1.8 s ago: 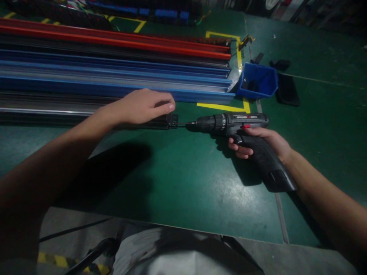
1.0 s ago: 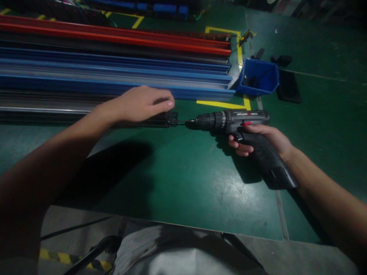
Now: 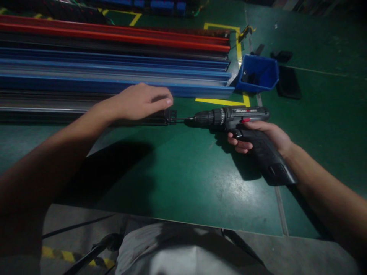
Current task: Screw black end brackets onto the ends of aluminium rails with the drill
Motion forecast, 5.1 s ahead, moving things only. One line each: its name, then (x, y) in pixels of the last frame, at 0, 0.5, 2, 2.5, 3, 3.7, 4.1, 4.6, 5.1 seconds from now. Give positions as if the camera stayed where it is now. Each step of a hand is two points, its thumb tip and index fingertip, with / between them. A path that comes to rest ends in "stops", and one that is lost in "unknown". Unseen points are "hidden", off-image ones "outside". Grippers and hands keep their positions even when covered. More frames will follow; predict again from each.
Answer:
black cordless drill: (241, 120) (241, 120) (241, 120) (241, 120) (241, 120) (243, 121) (243, 120) (246, 120) (246, 110)
left hand: (172, 104)/(172, 105) (171, 104)/(171, 105) (173, 104)/(170, 105) (172, 104)/(171, 105) (170, 104)/(172, 106) (171, 104)/(170, 107) (171, 103)/(171, 105) (170, 100)/(168, 107) (166, 98)/(167, 109)
right hand: (243, 124)/(231, 132) (242, 124)/(231, 132) (243, 124)/(231, 133) (243, 124)/(232, 132) (244, 127)/(229, 133) (246, 134)/(229, 139) (247, 135)/(227, 138) (248, 140)/(232, 139) (253, 125)/(228, 131)

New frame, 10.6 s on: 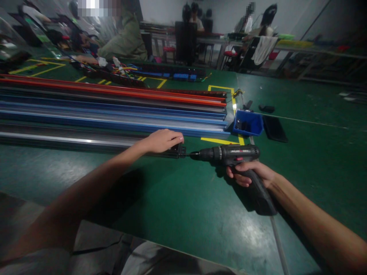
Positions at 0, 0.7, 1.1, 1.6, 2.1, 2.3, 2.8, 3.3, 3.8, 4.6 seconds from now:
left hand: (184, 139)/(182, 144) (184, 139)/(182, 144) (184, 139)/(182, 144) (183, 140)/(182, 144) (183, 139)/(182, 144) (183, 139)/(182, 144) (179, 127)/(181, 127) (183, 137)/(181, 140) (183, 138)/(178, 143) (183, 138)/(178, 142)

